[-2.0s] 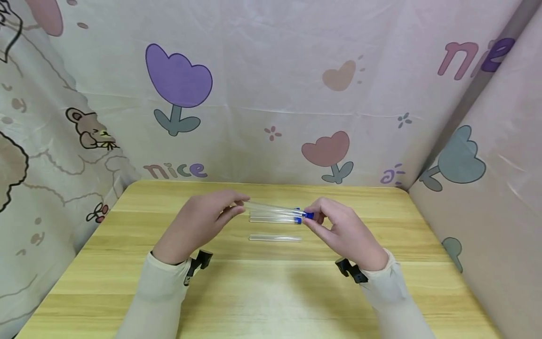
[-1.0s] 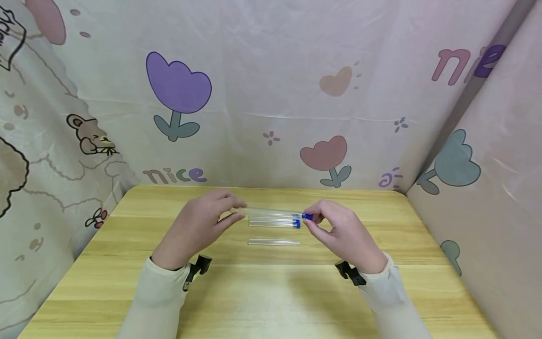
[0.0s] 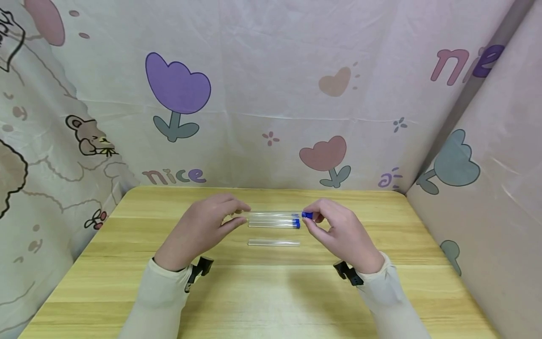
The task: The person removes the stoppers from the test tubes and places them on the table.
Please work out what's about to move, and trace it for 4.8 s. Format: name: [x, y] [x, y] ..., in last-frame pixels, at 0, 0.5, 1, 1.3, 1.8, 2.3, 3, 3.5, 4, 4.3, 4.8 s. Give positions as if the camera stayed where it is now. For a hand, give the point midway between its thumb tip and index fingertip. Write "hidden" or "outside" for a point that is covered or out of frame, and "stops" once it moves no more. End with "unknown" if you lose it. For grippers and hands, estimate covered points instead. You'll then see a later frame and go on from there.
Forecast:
clear glass test tube: [274, 216] [273, 218] [270, 220] [271, 228] [276, 236] [276, 239] stops
blue stopper: [307, 216] [307, 217] [312, 218] [313, 220] [315, 220] [314, 218] [311, 215] [309, 216] [327, 222] [327, 231] [327, 233]
left hand: [241, 219] [241, 224] [241, 227] [247, 231] [254, 237] [253, 240] [246, 218] [237, 217] stops
right hand: [300, 221] [299, 222] [305, 226] [306, 227] [307, 226] [305, 223] [302, 217] [303, 222] [321, 226] [321, 236] [321, 231]

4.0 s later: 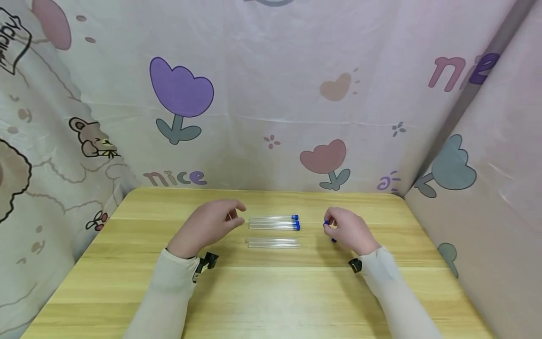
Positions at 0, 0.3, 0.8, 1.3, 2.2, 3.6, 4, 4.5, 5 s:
blue stopper: [327, 224] [327, 233] [327, 235] [327, 237] [327, 237] hidden hidden hidden hidden
clear glass test tube: [273, 228] [273, 228] [273, 228] [273, 228] [273, 228] [275, 228] [274, 211] [277, 212] [277, 215]
blue stopper: [297, 228] [297, 228] [297, 228] [297, 228] [297, 228] [297, 226] [301, 206] [308, 208] [310, 213]
left hand: [237, 219] [237, 221] [237, 221] [239, 215] [249, 219] [251, 233] [244, 219] stops
right hand: [321, 228] [321, 238] [320, 233] [312, 211] [307, 227] [309, 223] [303, 217] stops

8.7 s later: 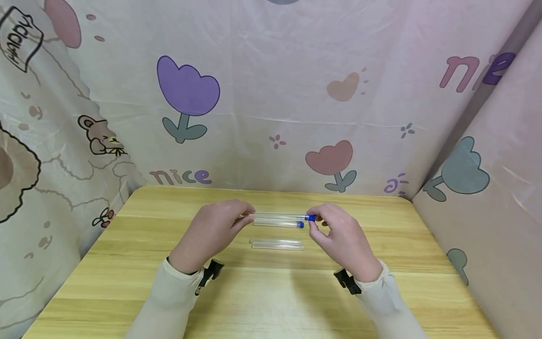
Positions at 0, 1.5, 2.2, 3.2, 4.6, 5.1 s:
clear glass test tube: [280, 217] [277, 217] [278, 217] [281, 221] [281, 236] [278, 234]
left hand: [247, 220] [246, 215] [246, 216] [255, 225] [255, 235] [255, 224]

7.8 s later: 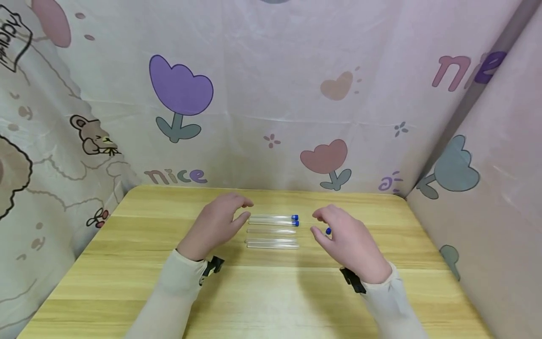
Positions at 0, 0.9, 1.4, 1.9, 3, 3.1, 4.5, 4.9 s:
blue stopper: [296, 223] [295, 220] [301, 215] [315, 217] [309, 218] [310, 218] [310, 214] [311, 213]
left hand: [245, 213] [244, 226] [247, 220] [243, 216] [244, 222] stops
right hand: [309, 226] [305, 238] [305, 231] [305, 221] stops

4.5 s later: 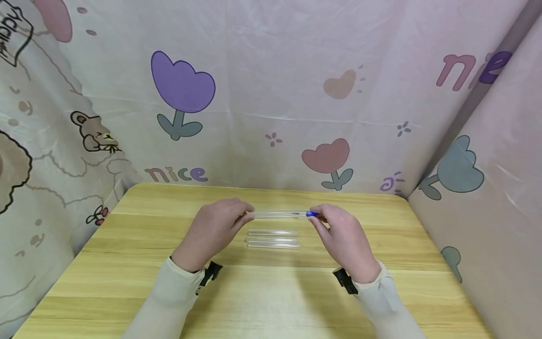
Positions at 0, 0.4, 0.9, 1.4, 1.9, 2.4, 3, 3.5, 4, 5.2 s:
clear glass test tube: [279, 214] [280, 215] [280, 216] [280, 216] [277, 216] [275, 220] [278, 218] [275, 222] [276, 231] [275, 230]
blue stopper: [312, 214] [313, 213] [312, 216] [312, 216] [310, 221] [306, 229] [316, 218] [318, 215] [319, 216] [326, 215]
left hand: [247, 217] [247, 219] [247, 222] [248, 220] [245, 216] [244, 218] [246, 219] [252, 225] [252, 228] [251, 211]
right hand: [304, 219] [305, 220] [307, 221] [307, 220] [306, 225] [302, 236] [309, 220] [311, 220] [311, 220] [317, 219]

